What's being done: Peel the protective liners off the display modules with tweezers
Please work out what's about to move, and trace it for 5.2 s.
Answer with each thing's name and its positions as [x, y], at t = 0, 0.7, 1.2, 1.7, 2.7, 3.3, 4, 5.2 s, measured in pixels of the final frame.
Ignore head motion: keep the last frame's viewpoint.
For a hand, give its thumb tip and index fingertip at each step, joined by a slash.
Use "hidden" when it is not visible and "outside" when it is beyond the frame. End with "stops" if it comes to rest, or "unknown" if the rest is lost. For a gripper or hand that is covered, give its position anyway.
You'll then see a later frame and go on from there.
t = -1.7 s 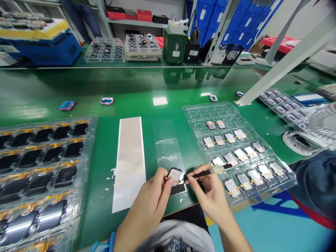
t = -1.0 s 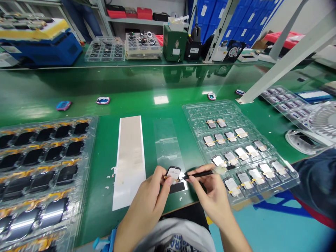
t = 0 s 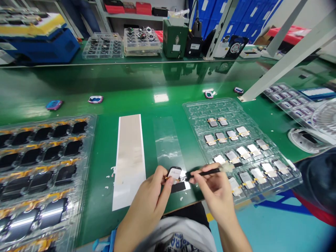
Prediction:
black tweezers with wrapped grip: [214, 170] [222, 179] [221, 197] [212, 188] [210, 190] [224, 178] [269, 128] [230, 118]
silver-backed display module: [175, 173] [172, 174] [161, 179] [157, 179] [158, 177] [157, 179] [258, 130] hidden
left hand: [171, 177]/[170, 185] [171, 178]/[170, 184] [165, 177]/[172, 156] [163, 177]/[167, 152] [163, 178]/[168, 152] [164, 178]/[168, 152] [166, 177]/[160, 151] [166, 174]/[159, 151]
right hand: [198, 172]/[204, 171] [197, 175]/[207, 177] [185, 185]/[196, 190] [180, 179]/[190, 184] [179, 180]/[187, 185] [197, 171]/[193, 171] [259, 126]/[263, 134] [223, 122]/[220, 120]

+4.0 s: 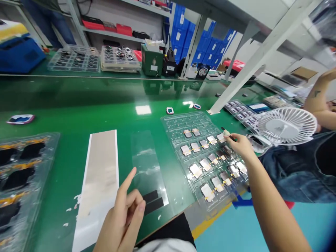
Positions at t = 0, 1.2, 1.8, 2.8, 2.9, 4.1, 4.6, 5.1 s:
black tweezers with wrapped grip: [229, 136] [201, 129] [210, 137] [182, 178] [181, 178] [184, 200] [183, 202] [182, 206]
silver-backed display module: [196, 132] [195, 130] [189, 142] [143, 199] [143, 199] [139, 202] [135, 199] [134, 199]
left hand: [140, 195]/[135, 168] [140, 193]/[134, 168] [141, 197]/[138, 171] [155, 210]/[157, 210] [155, 211]/[158, 210] [146, 198]/[154, 179] [142, 200]/[146, 170] [141, 199]/[145, 169]
right hand: [222, 134]/[226, 141] [196, 133]/[193, 131] [190, 141]/[193, 143] [167, 183]/[169, 185] [167, 183]/[169, 185] [167, 196]/[170, 201] [163, 195]/[166, 199] [162, 196]/[165, 202]

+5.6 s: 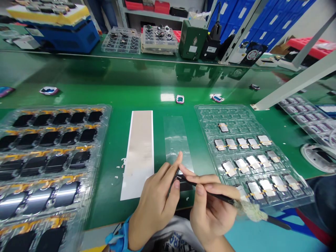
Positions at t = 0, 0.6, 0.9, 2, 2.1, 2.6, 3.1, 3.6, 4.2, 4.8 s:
black tweezers with wrapped grip: [232, 202] [204, 187] [255, 126] [223, 124] [227, 124] [224, 199] [224, 173] [219, 174] [239, 189] [244, 208]
silver-backed display module: [174, 177] [183, 186] [236, 127] hidden hidden [234, 128] stops
silver-backed display module: [223, 127] [223, 127] [223, 127] [228, 126] [231, 130] [192, 195] [178, 181] [179, 179] stops
left hand: [177, 180]/[183, 154] [180, 185]/[190, 163] [176, 177]/[174, 152] [175, 171]/[173, 153] [174, 171]/[173, 153] [190, 196]/[185, 201] [186, 195]/[189, 193] [186, 194]/[188, 192] [180, 182]/[183, 183] [182, 178]/[190, 155]
right hand: [201, 183]/[208, 191] [191, 189]/[188, 187] [237, 130]/[236, 137] [225, 133]/[223, 127] [226, 131]/[229, 128] [194, 197]/[196, 195] [206, 172]/[202, 173] [201, 174]/[202, 174] [216, 183]/[223, 185] [206, 187]/[221, 197]

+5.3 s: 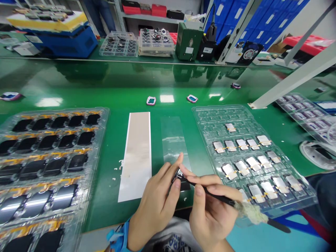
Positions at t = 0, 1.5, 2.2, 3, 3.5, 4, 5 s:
black tweezers with wrapped grip: [233, 203] [236, 206] [237, 213] [240, 127] [218, 124] [225, 164] [135, 207]
silver-backed display module: [176, 176] [176, 176] [176, 177] [226, 130] [210, 129] stops
black display module with orange flex cable: [50, 242] [50, 242] [50, 242] [50, 242] [50, 242] outside [99, 197]
left hand: [177, 178]/[184, 154] [176, 179]/[184, 154] [176, 177]/[183, 152] [174, 195]/[165, 157] [1, 247]/[30, 219] [35, 245]/[41, 237] [120, 187]/[119, 185]
right hand: [201, 184]/[212, 192] [201, 186]/[213, 195] [196, 188]/[206, 199] [224, 129]/[225, 134] [211, 130]/[218, 132] [223, 166]/[220, 152] [117, 191]/[108, 187]

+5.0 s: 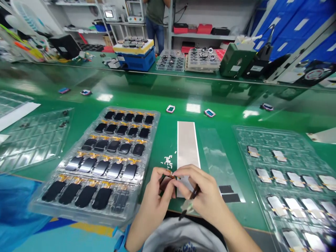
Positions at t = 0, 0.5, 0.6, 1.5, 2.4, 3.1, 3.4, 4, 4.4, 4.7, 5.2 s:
black tweezers with wrapped grip: [191, 200] [180, 201] [179, 203] [191, 163] [207, 160] [211, 172] [214, 172] [210, 170] [209, 170] [211, 169] [220, 172]
black display module with orange flex cable: [167, 181] [165, 178] [165, 179] [164, 178] [171, 176] [178, 192] [178, 190] [179, 191] [178, 186] [177, 186] [178, 174]
left hand: [172, 179]/[170, 177] [171, 176]/[173, 176] [171, 176]/[173, 177] [169, 176]/[168, 175] [169, 175]/[169, 179] [179, 199]/[189, 188] [180, 197]/[188, 189] [179, 196]/[187, 191] [177, 191]/[186, 184] [175, 191]/[183, 187] [181, 178]/[179, 172]
right hand: [175, 182]/[171, 177] [179, 178]/[171, 173] [179, 177]/[171, 175] [170, 176]/[173, 181] [195, 158]/[189, 173] [193, 170]/[192, 173] [196, 170]/[198, 170] [193, 169]/[196, 169] [193, 169]/[195, 169] [195, 168]/[197, 168] [206, 172]/[200, 171]

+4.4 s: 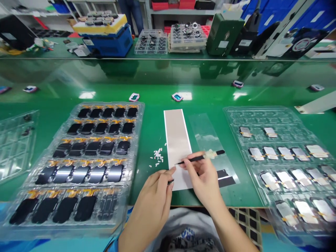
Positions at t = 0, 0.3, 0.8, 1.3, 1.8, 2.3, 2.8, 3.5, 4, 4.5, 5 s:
black tweezers with wrapped grip: [202, 157] [204, 157] [213, 159] [192, 170] [174, 182] [177, 177] [178, 171] [205, 171] [195, 172] [198, 166] [209, 223]
black display module with orange flex cable: [168, 181] [167, 181] [167, 169] [166, 166] [163, 165] [162, 166] [154, 165] [154, 171] [160, 173] [166, 174] [170, 177]
left hand: [170, 185]/[179, 177] [168, 186]/[176, 180] [173, 171]/[170, 165] [171, 169]/[167, 162] [169, 167]/[166, 164] [168, 167]/[165, 162] [165, 163]/[154, 159] [173, 172]/[155, 161] [172, 173]/[160, 162] [179, 176]/[170, 162] [182, 181]/[174, 160]
right hand: [185, 159]/[188, 158] [187, 159]/[189, 158] [198, 161]/[192, 161] [192, 169]/[182, 165] [177, 164]/[177, 167] [178, 162]/[175, 163] [180, 168]/[174, 164] [182, 174]/[182, 176] [181, 181]/[182, 180] [182, 185]/[184, 188] [192, 188]/[182, 190]

